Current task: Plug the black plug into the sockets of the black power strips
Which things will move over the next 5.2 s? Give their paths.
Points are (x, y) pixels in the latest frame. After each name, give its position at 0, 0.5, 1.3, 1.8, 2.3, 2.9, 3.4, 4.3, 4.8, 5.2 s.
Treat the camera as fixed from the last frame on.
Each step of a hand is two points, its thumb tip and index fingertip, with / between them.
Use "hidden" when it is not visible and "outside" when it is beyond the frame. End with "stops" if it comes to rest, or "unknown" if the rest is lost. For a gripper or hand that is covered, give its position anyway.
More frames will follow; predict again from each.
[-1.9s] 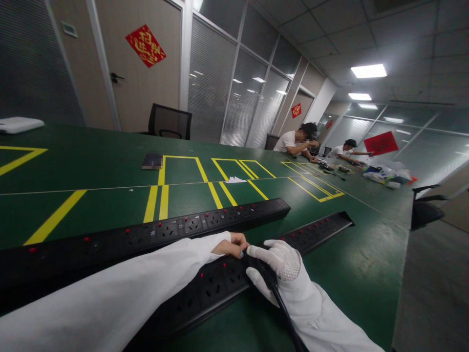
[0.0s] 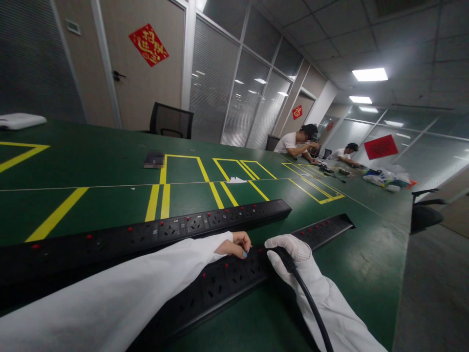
left hand: (244, 258)/(246, 248) (243, 258)/(260, 255) (242, 258)/(263, 251) (242, 259)/(262, 251) (247, 260)/(263, 252) (256, 254)/(262, 251) (250, 264)/(261, 251) (248, 267)/(262, 250) (246, 263)/(262, 247) (243, 264)/(260, 249)
right hand: (271, 248)/(268, 243) (272, 249)/(271, 243) (270, 257)/(268, 248) (272, 258)/(269, 246) (272, 264)/(266, 245) (266, 263)/(264, 241) (271, 264)/(272, 239) (271, 263)/(269, 240) (270, 260)/(267, 240) (268, 258)/(267, 247)

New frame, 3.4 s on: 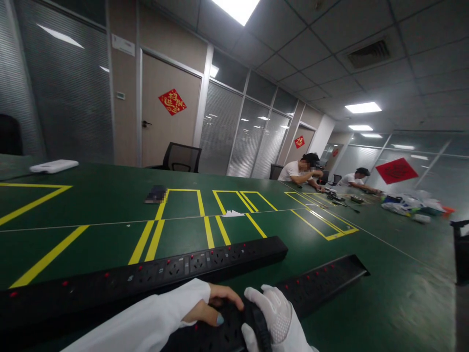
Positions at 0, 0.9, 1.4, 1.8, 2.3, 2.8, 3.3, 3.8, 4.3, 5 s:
left hand: (222, 325)/(240, 306) (219, 330)/(241, 305) (219, 324)/(243, 301) (218, 323)/(243, 302) (221, 324)/(242, 303) (219, 323)/(242, 303) (230, 313)/(244, 301) (233, 313)/(244, 302) (239, 311)/(244, 302) (239, 311)/(245, 300)
right hand: (251, 325)/(251, 290) (249, 324)/(248, 291) (247, 320)/(246, 292) (246, 317)/(246, 301) (246, 320)/(245, 299) (246, 318)/(245, 292) stops

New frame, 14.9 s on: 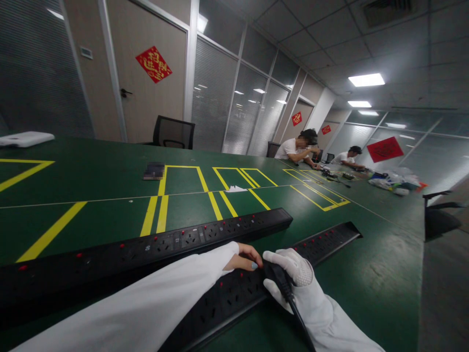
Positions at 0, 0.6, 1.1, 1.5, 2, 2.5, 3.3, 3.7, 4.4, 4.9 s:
black plug with cable: (276, 274) (276, 274) (276, 274) (276, 274) (276, 274) (276, 274) (276, 274) (276, 274) (276, 274) (286, 272)
left hand: (258, 268)/(261, 264) (259, 268)/(261, 265) (258, 268)/(260, 264) (258, 268)/(260, 264) (259, 269)/(260, 264) (259, 268)/(261, 265) (258, 268)/(262, 266) (258, 268)/(262, 267) (258, 268)/(262, 268) (258, 269)/(271, 262)

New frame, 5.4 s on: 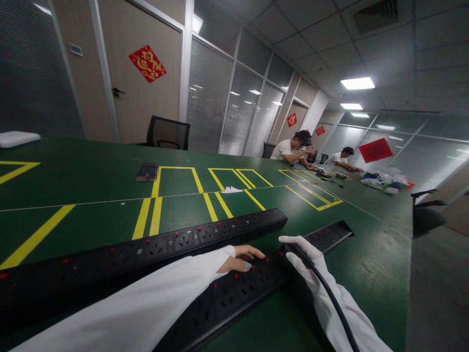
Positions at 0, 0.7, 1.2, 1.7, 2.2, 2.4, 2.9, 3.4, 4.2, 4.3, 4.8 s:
black plug with cable: (292, 250) (285, 264) stops
left hand: (251, 270)/(262, 257) (252, 269)/(264, 259) (254, 266)/(264, 263) (263, 263)/(265, 260) (260, 264)/(267, 255) (260, 264)/(266, 257) (258, 264)/(268, 256) (258, 265)/(268, 256) (258, 257)/(264, 254) stops
right hand: (289, 251)/(283, 240) (277, 266)/(272, 250) (274, 272)/(271, 252) (278, 269)/(271, 248) (276, 268)/(271, 248) (277, 268)/(271, 248) (277, 268)/(271, 246) (278, 268)/(272, 242) (273, 267)/(276, 242) (274, 265)/(277, 247) (275, 267)/(277, 250)

